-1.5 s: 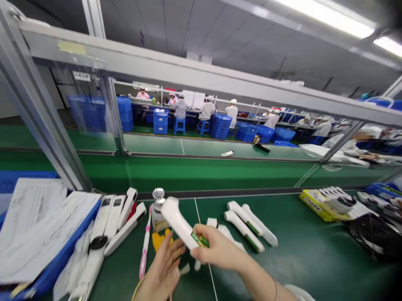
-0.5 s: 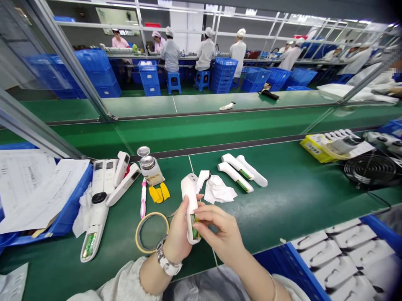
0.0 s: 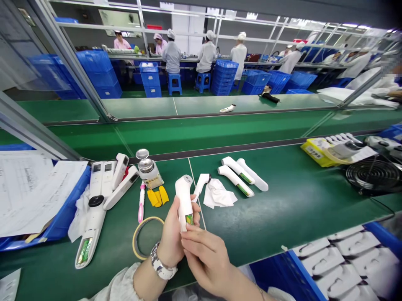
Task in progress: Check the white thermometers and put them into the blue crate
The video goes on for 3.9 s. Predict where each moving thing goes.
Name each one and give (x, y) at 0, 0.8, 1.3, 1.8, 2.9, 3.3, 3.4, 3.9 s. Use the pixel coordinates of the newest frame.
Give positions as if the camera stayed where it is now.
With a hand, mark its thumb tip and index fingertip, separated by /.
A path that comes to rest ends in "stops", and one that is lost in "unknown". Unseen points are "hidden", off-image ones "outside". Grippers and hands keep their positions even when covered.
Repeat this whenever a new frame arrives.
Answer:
white thermometer with green batteries: (185, 203) (188, 213) (195, 212) (197, 215) (186, 220) (187, 221) (189, 220) (194, 226)
white thermometer with green batteries: (236, 180) (234, 178) (228, 202) (219, 214) (209, 218) (211, 219) (214, 219) (215, 222)
left hand: (180, 197)/(194, 197) (194, 201)/(193, 199) (186, 198)/(199, 200) (190, 201)/(199, 195) (177, 198)/(198, 207) (184, 206)/(197, 208) (196, 213)/(196, 207) (198, 228)/(203, 210)
right hand: (190, 253)/(180, 243) (234, 189)/(233, 177) (232, 202)/(221, 202) (216, 220)/(218, 200) (220, 219)/(213, 206) (215, 226)/(214, 207) (214, 229)/(215, 208) (209, 235)/(220, 209)

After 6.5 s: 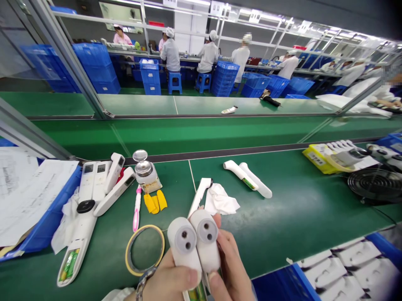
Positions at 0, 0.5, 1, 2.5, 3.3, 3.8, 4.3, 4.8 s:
white thermometer with green batteries: (188, 263) (182, 254) (188, 251) (186, 245) (190, 241) (207, 244) (220, 227) (204, 209)
white thermometer with green batteries: (208, 251) (203, 252) (208, 239) (209, 250) (215, 247) (239, 244) (246, 230) (221, 224)
white wiping cloth: (220, 201) (217, 201) (216, 224) (223, 218) (223, 218) (223, 218) hidden hidden
left hand: (201, 275)/(212, 233) (190, 242)/(187, 201) (203, 248)/(195, 207) (188, 232)/(209, 215) (189, 223)/(211, 214) (207, 229)/(207, 211) (217, 242)/(206, 211) (210, 234)/(211, 220)
right hand: (214, 274)/(216, 232) (219, 206)/(216, 203) (225, 242)/(213, 235) (213, 253)/(200, 233) (217, 250)/(206, 230) (219, 255)/(211, 229) (235, 228)/(234, 214) (243, 182)/(245, 183)

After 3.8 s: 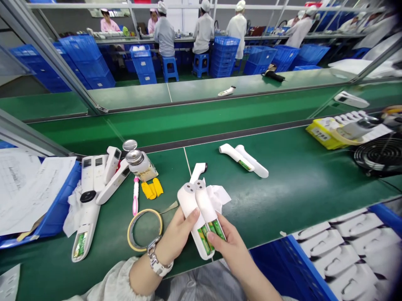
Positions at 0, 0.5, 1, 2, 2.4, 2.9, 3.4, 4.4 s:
white thermometer with green batteries: (195, 221) (209, 206) (192, 189) stops
white thermometer with green batteries: (209, 215) (225, 203) (201, 200) stops
white thermometer with green batteries: (236, 156) (236, 156) (235, 155) (183, 232) (184, 232) (179, 235) (184, 236) (177, 223)
white thermometer with green batteries: (252, 162) (252, 162) (252, 162) (210, 226) (206, 226) (200, 230) (200, 229) (212, 225)
left hand: (197, 208)/(199, 193) (207, 219)/(199, 193) (198, 212)/(202, 200) (192, 222)/(198, 195) (194, 225)/(199, 199) (172, 220)/(193, 196) (170, 200)/(192, 196) (165, 190)/(180, 187)
right hand: (208, 230)/(202, 209) (228, 207)/(228, 194) (238, 164)/(240, 165) (217, 232)/(203, 224) (213, 226)/(198, 216) (207, 230)/(192, 220) (205, 223)/(190, 213) (218, 210)/(200, 213)

